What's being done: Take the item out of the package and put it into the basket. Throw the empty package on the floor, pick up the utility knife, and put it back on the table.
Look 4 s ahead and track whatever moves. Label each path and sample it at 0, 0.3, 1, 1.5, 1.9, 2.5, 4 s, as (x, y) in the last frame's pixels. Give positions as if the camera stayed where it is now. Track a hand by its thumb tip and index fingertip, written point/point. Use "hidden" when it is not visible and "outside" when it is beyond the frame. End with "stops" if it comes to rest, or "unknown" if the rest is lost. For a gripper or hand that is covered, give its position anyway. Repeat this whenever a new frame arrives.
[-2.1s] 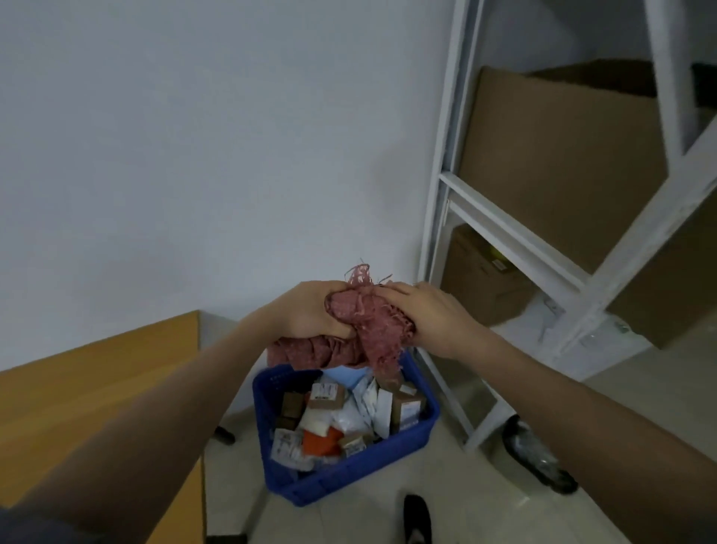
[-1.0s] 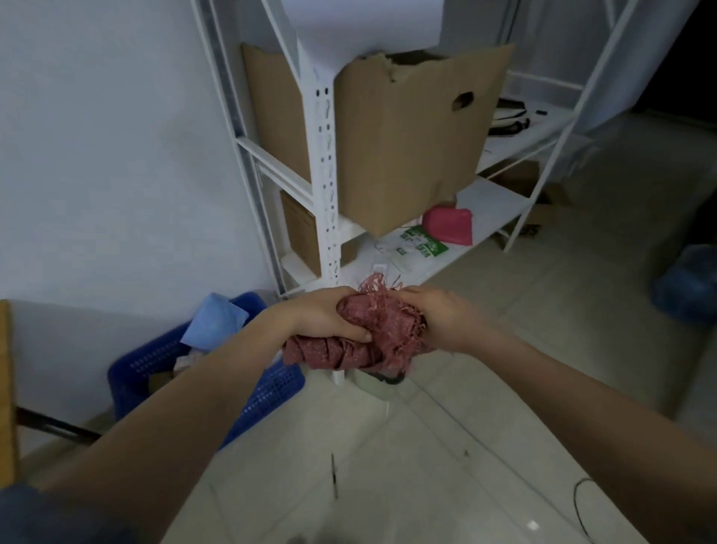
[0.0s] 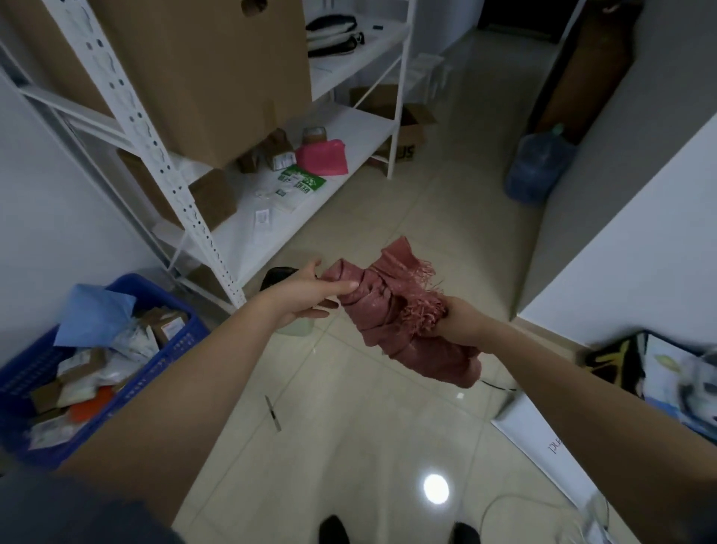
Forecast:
crumpled pink plastic package: (401, 316) (472, 329) (470, 388) (459, 418) (454, 421) (433, 418) hidden
left hand: (358, 287)/(326, 258) (426, 310)/(414, 312) (460, 403)/(449, 385) (449, 429)/(451, 421) (437, 424)/(441, 422) (346, 416)/(363, 420) (231, 415)/(239, 415)
right hand: (420, 333)/(415, 311) (475, 339)/(471, 332) (477, 398)/(473, 392) (463, 422)/(471, 411) (461, 425)/(458, 422) (394, 406)/(384, 398) (266, 407)/(270, 406)

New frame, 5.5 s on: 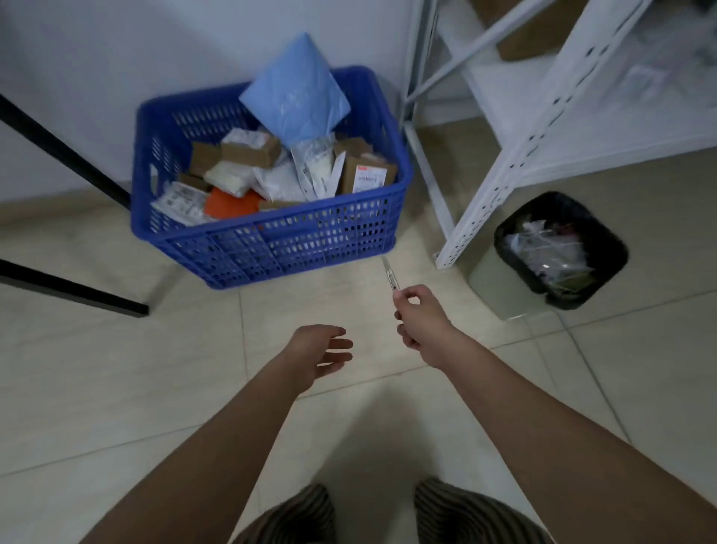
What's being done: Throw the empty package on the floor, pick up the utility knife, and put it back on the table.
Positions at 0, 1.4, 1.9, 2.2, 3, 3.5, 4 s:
slim silver utility knife: (393, 283) hidden hidden hidden hidden hidden outside

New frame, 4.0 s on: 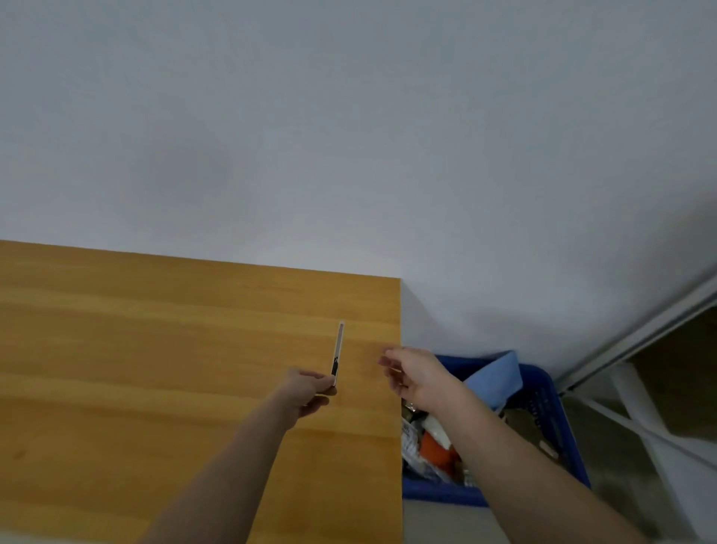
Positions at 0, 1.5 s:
slim silver utility knife: (337, 354) (340, 416)

